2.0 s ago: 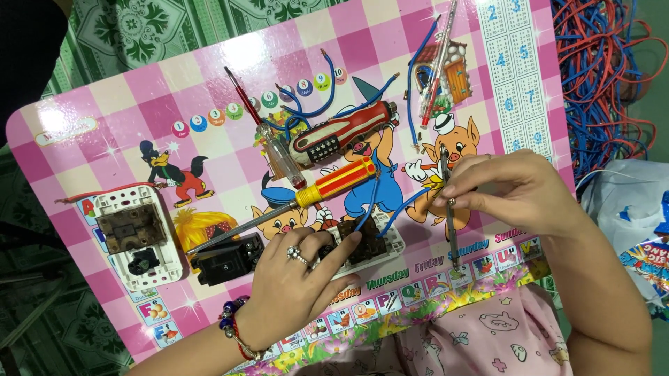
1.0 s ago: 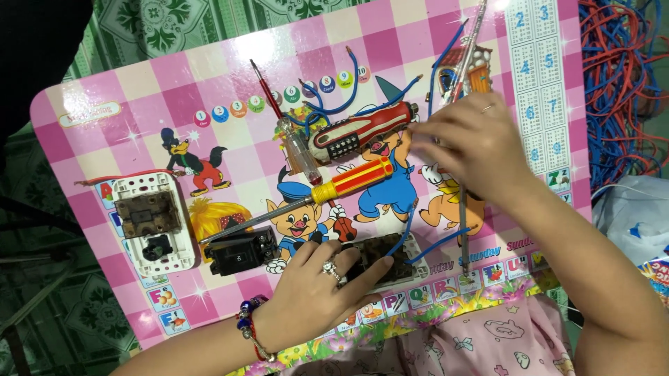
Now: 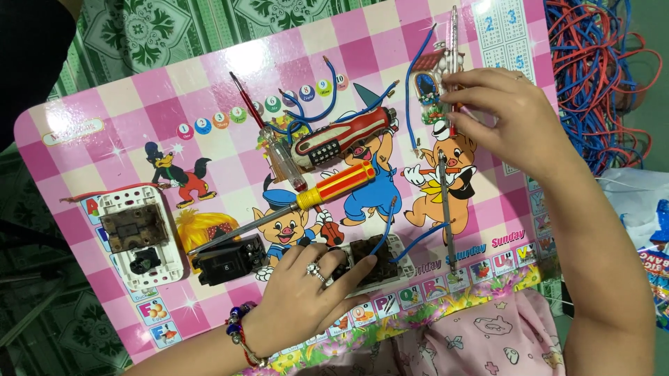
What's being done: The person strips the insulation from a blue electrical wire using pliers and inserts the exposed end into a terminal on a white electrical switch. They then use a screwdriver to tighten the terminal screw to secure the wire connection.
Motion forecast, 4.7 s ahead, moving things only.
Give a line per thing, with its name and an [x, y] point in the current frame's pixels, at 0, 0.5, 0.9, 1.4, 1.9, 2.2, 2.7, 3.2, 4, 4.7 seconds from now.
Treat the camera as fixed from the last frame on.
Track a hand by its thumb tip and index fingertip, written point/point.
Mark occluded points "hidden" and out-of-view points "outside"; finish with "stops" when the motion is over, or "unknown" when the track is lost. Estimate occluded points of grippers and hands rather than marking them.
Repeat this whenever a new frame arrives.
American flag screwdriver handle: [341, 138] [341, 138] [341, 138] [337, 113] [383, 60] [351, 91] [345, 97] stops
white switch with blue wires: [370, 263] [368, 267] [369, 268] [369, 267] [367, 269] [367, 269] [365, 270] [366, 271] [360, 275] [349, 284]
slim clear tester pen with red tip: [454, 69] [450, 88] stops
left hand: [366, 295]/[372, 256] [368, 298]/[367, 255] [368, 300]/[368, 256] [368, 300]/[368, 256] [367, 303]/[369, 256] [366, 302]/[368, 257] [368, 302]/[367, 256] [367, 301]/[366, 255] [361, 296]/[360, 254] [357, 296]/[358, 260]
right hand: [451, 119]/[447, 99] [434, 144]/[429, 135] [402, 136]/[393, 111] [369, 105]/[363, 87] [422, 26]/[415, 7] [383, 58]/[377, 46] [376, 126]/[370, 121] [382, 122]/[379, 116] [406, 282]/[378, 265] [374, 287]/[358, 278]

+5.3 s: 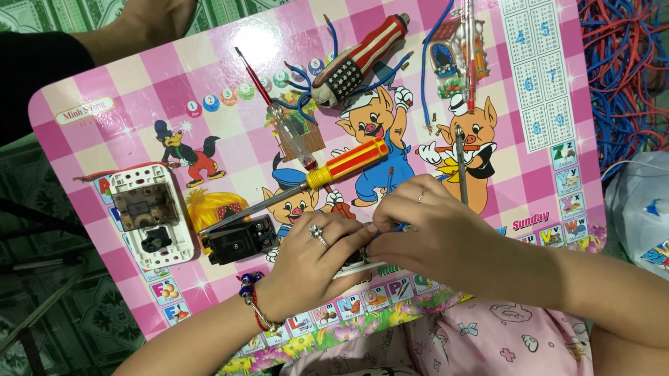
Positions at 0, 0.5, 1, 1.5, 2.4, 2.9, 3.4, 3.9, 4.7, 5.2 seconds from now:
metal screwdriver shaft: [462, 178] [462, 178] [462, 178] [462, 178] [462, 178] [462, 178] [462, 178] [462, 178] [462, 178] [469, 195]
white switch with blue wires: [358, 259] [360, 261] [361, 263] [359, 264] [361, 258] [360, 257] [358, 259] [360, 260] [378, 244] [380, 245]
right hand: [378, 255]/[383, 256] [392, 251]/[382, 250] [384, 257]/[388, 257] [385, 257]/[380, 256] [381, 257]/[388, 253] [375, 250]/[376, 249] [374, 251]/[379, 247] [388, 256]/[385, 254] [519, 186]/[501, 167] [465, 192]/[469, 179]

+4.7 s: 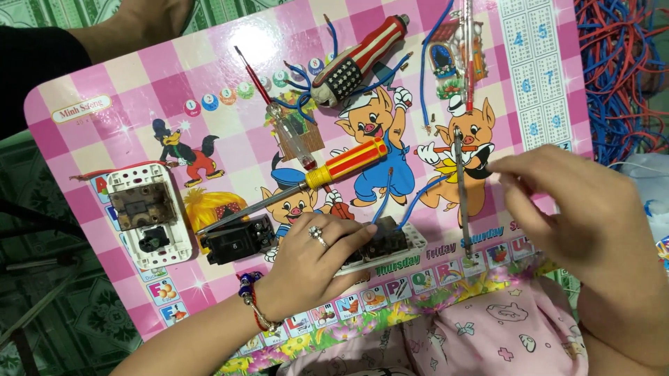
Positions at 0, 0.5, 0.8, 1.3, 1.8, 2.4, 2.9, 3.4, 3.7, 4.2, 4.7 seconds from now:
metal screwdriver shaft: [462, 192] [468, 194] [496, 194] [518, 159] [537, 207] [488, 314] [465, 321] [439, 358] [441, 355] [432, 347] [435, 341]
right hand: [517, 186]/[500, 166] [464, 192]/[468, 179] [508, 203]/[484, 194] [514, 181]/[522, 143] [536, 201]/[530, 206] [458, 326]/[461, 296] [440, 306]/[437, 294] [405, 326]/[424, 303] [439, 324]/[402, 300] [414, 314]/[392, 296] [403, 312]/[383, 277]

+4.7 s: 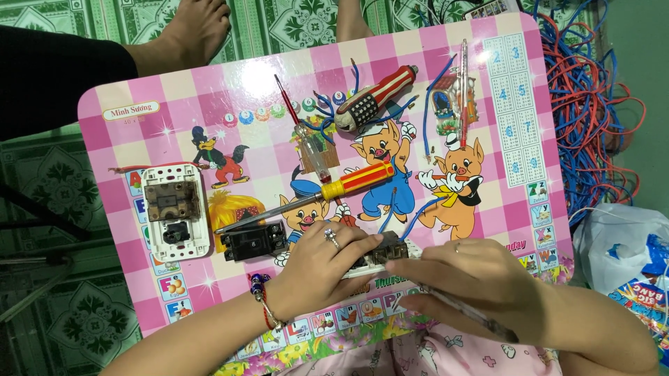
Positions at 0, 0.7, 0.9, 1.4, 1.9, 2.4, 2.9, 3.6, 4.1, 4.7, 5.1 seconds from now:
metal screwdriver shaft: [444, 298] [448, 306] [445, 299] [447, 302] [448, 306] [443, 314] [442, 294] [413, 285] [419, 287] [427, 286] [455, 254]
white switch with blue wires: [382, 252] [383, 252] [383, 252] [382, 252] [382, 252] [384, 252] [380, 255] [374, 267] [371, 261] [380, 261] [378, 256]
right hand: [407, 305]/[392, 268] [412, 315]/[421, 297] [408, 313]/[412, 276] [413, 310]/[408, 276] [415, 305]/[406, 278] [400, 308]/[408, 284] [419, 290]/[404, 280] [381, 275]/[403, 277] [393, 283]/[388, 275] [388, 284]/[398, 274] [404, 263]/[407, 253]

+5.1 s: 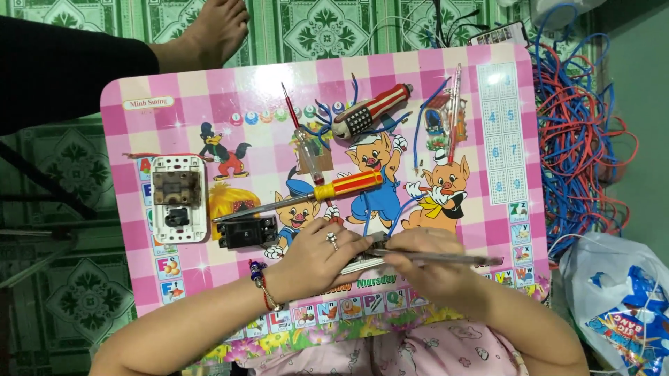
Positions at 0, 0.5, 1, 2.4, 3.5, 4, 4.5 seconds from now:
metal screwdriver shaft: [434, 256] [453, 261] [441, 283] [444, 283] [591, 216] [529, 236] [537, 238]
left hand: [363, 273]/[369, 238] [362, 271]/[369, 237] [361, 272]/[370, 236] [363, 261]/[368, 244] [353, 260]/[357, 253] [346, 265]/[344, 260] [338, 274]/[343, 258]
right hand: [386, 260]/[390, 251] [402, 257]/[400, 251] [402, 272]/[396, 261] [396, 263]/[394, 269] [577, 197]/[581, 187] [529, 218]/[535, 219] [539, 217]/[543, 219]

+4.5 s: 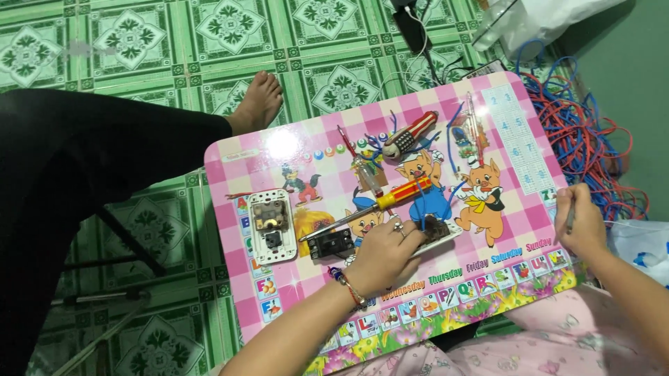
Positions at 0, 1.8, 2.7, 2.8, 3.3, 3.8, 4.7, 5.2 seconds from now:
metal screwdriver shaft: [571, 214] hidden hidden hidden hidden [592, 203] [480, 185] [476, 199]
white switch with blue wires: [432, 233] [447, 231] [446, 256] [448, 253] [427, 263] [423, 247] [410, 232] [407, 252]
left hand: [418, 257]/[422, 237] [439, 252]/[437, 234] [436, 272]/[433, 255] [438, 277]/[436, 259] [465, 279]/[458, 267] [421, 254]/[412, 246] [408, 250]/[400, 233] [407, 270]/[400, 256]
right hand: [564, 195]/[568, 197] outside unknown

